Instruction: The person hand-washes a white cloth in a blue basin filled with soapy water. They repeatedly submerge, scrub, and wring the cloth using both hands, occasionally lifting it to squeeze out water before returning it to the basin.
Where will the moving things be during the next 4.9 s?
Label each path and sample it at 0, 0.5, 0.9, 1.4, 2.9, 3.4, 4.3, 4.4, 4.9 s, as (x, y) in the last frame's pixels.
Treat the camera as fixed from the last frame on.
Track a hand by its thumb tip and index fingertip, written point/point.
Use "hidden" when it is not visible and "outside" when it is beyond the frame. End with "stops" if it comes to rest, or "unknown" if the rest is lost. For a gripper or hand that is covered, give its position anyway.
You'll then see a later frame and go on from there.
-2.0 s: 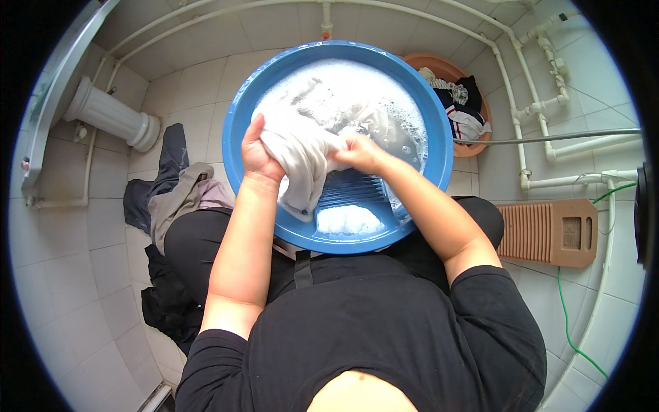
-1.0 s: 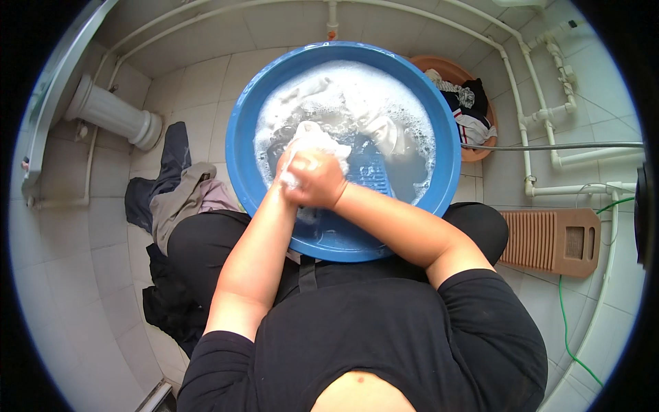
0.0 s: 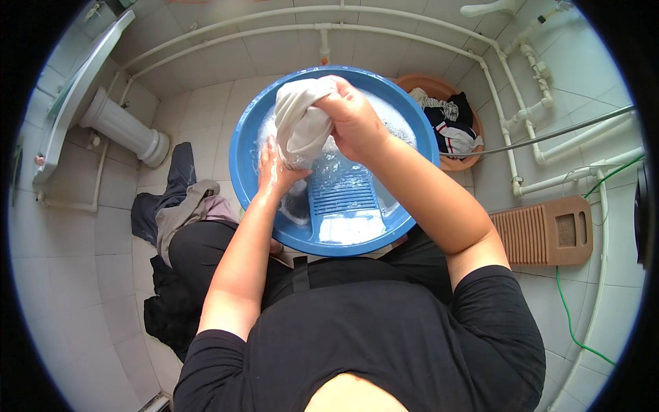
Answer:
white cloth: (302, 122) (308, 134) (326, 149) (318, 163) (323, 184) (438, 99) (428, 99) stops
white garment: (363, 137) (363, 137) (363, 137) (363, 137) hidden hidden (371, 136) (369, 132) (347, 104)
left hand: (308, 172)/(273, 135) (274, 125)/(290, 119) (293, 135)/(319, 124) (283, 138)/(310, 130) (323, 162)/(335, 159) (325, 162)/(327, 161) (334, 179)/(334, 178) (333, 178)/(334, 177) (326, 163)/(309, 150)
right hand: (314, 97)/(305, 89) (367, 128)/(359, 126) (366, 130)/(333, 130) (342, 142)/(313, 147) (334, 165)/(338, 171) (473, 108)/(455, 95) (368, 147)/(375, 131) (368, 141)/(370, 133) (382, 66)/(355, 62)

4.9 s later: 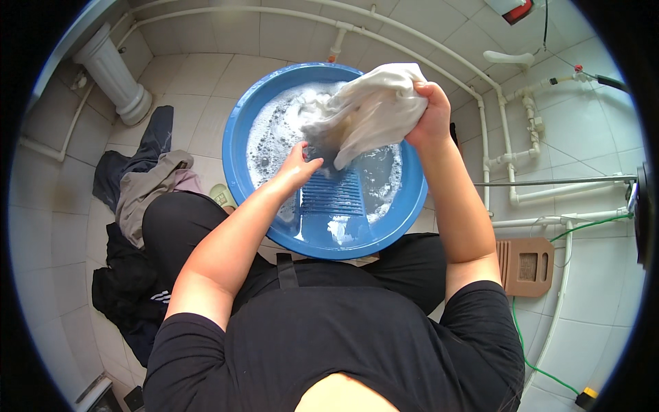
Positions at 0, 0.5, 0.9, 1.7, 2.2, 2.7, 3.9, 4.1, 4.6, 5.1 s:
white garment: (373, 111) (370, 152) (339, 163) (333, 140) (330, 164) (328, 168) (320, 158) (331, 156) (353, 164) (327, 172)
left hand: (321, 161)/(305, 144) (315, 160)/(309, 163) (337, 163)/(330, 133) (315, 154)/(314, 117) (321, 155)/(313, 140) (323, 152)/(315, 149) (292, 148)/(269, 129) (303, 149)/(278, 135) (353, 146)/(350, 136) (308, 143)/(296, 130)
right hand: (419, 87)/(393, 74) (408, 124)/(394, 122) (349, 165)/(363, 138) (351, 102)/(335, 108) (365, 150)/(356, 154) (342, 157)/(347, 160) (356, 161)/(371, 162) (372, 167)/(381, 157) (360, 121)/(345, 124) (333, 152)/(336, 144)

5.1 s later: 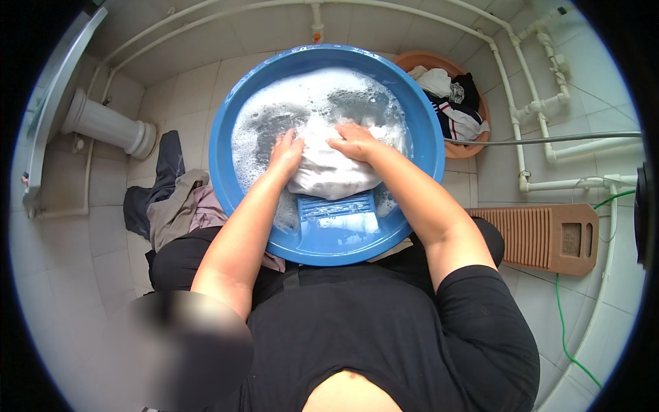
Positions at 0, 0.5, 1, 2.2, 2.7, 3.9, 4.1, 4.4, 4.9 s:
white garment: (329, 165) (346, 187) (356, 176) (350, 175) (345, 180) (319, 144) (323, 141) (319, 150) (325, 152)
left hand: (301, 139)/(289, 127) (330, 167)/(326, 158) (332, 171)/(326, 171) (343, 192)/(328, 188) (332, 160)/(328, 157) (301, 142)/(295, 145) (301, 145)/(294, 149) (310, 172)/(307, 160) (297, 177)/(297, 164)
right hand: (329, 144)/(333, 131) (335, 172)/(343, 169) (339, 187)/(350, 177) (335, 209)/(340, 186) (332, 147)/(332, 156) (341, 146)/(356, 128) (357, 134)/(370, 127) (354, 154)/(350, 128) (372, 158)/(365, 145)

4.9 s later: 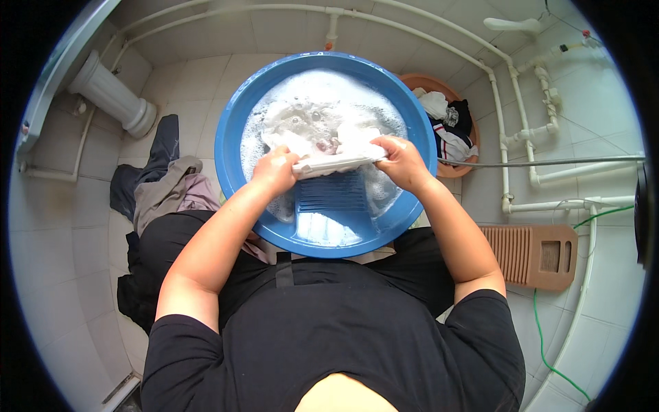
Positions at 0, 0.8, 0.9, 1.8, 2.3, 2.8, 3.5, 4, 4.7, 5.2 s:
white garment: (329, 149) (386, 93) (411, 86) (341, 141) (342, 141) (359, 162) (332, 171) (353, 176) (343, 175) (340, 175)
left hand: (298, 171)/(299, 158) (418, 56)/(413, 44) (448, 38)/(450, 30) (325, 151)/(306, 120) (333, 153)/(314, 123) (334, 147)/(333, 133) (302, 138)/(300, 130) (325, 164)/(320, 168) (324, 146)/(316, 142) (322, 144)/(317, 146)
right hand: (374, 160)/(369, 148) (365, 156)/(404, 115) (355, 146)/(392, 112) (349, 154)/(357, 119) (359, 137)/(369, 132) (374, 147)/(376, 161) (343, 151)/(351, 148) (325, 174)/(331, 175) (326, 161)/(335, 154) (323, 162)/(335, 153)

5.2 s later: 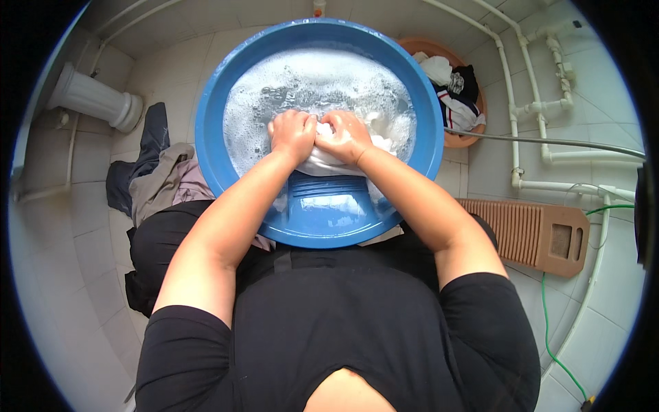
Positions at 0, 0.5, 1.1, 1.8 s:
white garment: (335, 152) (360, 146) (323, 142) (323, 118)
left hand: (312, 121)/(308, 122) (328, 158)/(320, 162) (278, 107)/(276, 123) (306, 124)/(285, 103)
right hand: (314, 141)/(328, 129) (323, 190)/(331, 166) (351, 155)/(351, 124) (360, 124)/(370, 112)

